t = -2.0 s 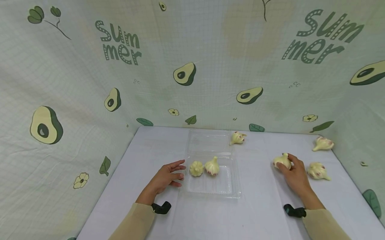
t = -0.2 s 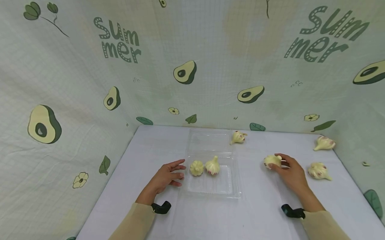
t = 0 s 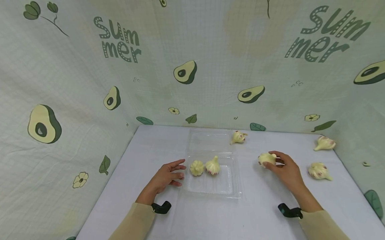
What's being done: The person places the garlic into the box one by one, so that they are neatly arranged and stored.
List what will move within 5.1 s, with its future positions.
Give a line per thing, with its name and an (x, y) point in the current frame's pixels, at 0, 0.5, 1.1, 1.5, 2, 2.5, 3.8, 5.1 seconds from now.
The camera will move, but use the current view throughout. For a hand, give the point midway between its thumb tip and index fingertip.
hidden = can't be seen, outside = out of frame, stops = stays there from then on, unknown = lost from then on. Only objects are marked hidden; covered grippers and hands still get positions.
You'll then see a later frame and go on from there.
garlic bulb: (266, 159) (254, 156) (230, 162) (228, 164) (227, 165) (226, 166) (225, 169) (224, 169)
right hand: (270, 159) (257, 155) (232, 163) (229, 165) (227, 165) (226, 166) (227, 169) (229, 165)

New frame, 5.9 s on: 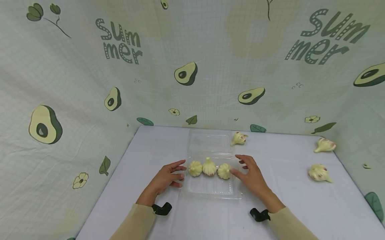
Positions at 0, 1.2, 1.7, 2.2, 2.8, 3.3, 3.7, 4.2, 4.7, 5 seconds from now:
garlic bulb: (319, 173) (319, 173) (319, 172) (312, 171) (296, 169) (290, 168) (287, 167) (288, 167) (291, 168) (291, 169)
right hand: (235, 165) (322, 161) (330, 168) (321, 168) (303, 169) (298, 169) (296, 170) (293, 169) (299, 169) (296, 170)

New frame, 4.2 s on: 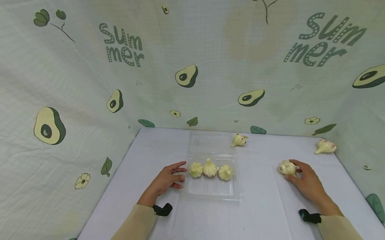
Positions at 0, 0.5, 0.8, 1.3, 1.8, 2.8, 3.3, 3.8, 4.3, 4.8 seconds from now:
garlic bulb: (288, 168) (291, 168) (291, 170) (288, 173) (287, 171) (279, 168) (264, 164) (250, 161) (232, 162) (205, 177)
right hand: (293, 170) (299, 171) (296, 171) (293, 171) (295, 169) (287, 166) (270, 162) (255, 158) (236, 161) (208, 176)

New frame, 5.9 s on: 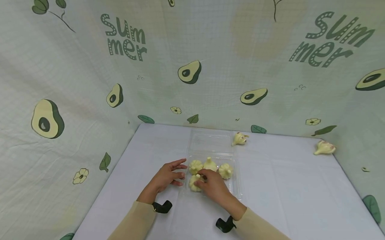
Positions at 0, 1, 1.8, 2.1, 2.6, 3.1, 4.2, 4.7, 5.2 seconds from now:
garlic bulb: (240, 139) (240, 139) (240, 139) (240, 139) (240, 139) (240, 139) (239, 139) (242, 140) (247, 142)
right hand: (196, 182) (194, 187) (196, 183) (202, 176) (227, 154) (246, 139) (243, 136) (244, 140) (250, 142)

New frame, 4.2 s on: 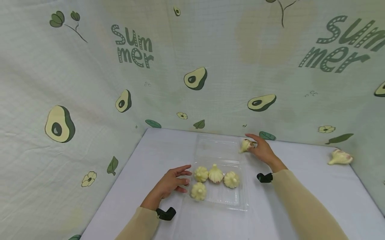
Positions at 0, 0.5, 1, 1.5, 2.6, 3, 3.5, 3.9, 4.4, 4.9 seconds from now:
garlic bulb: (247, 145) (250, 147) (255, 149) (261, 152) (264, 158) (260, 156) (258, 153) (257, 153) (255, 157) (243, 163)
right hand: (250, 142) (252, 147) (258, 149) (263, 151) (269, 154) (270, 158) (261, 150) (258, 153) (257, 156) (245, 165)

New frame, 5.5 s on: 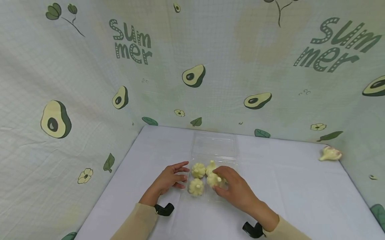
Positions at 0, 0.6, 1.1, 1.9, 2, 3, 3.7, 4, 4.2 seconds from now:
garlic bulb: (215, 180) (211, 187) (212, 188) (211, 191) stops
right hand: (215, 183) (212, 190) (212, 190) (212, 193) (212, 192) (215, 187) (221, 169) (215, 164) (213, 166)

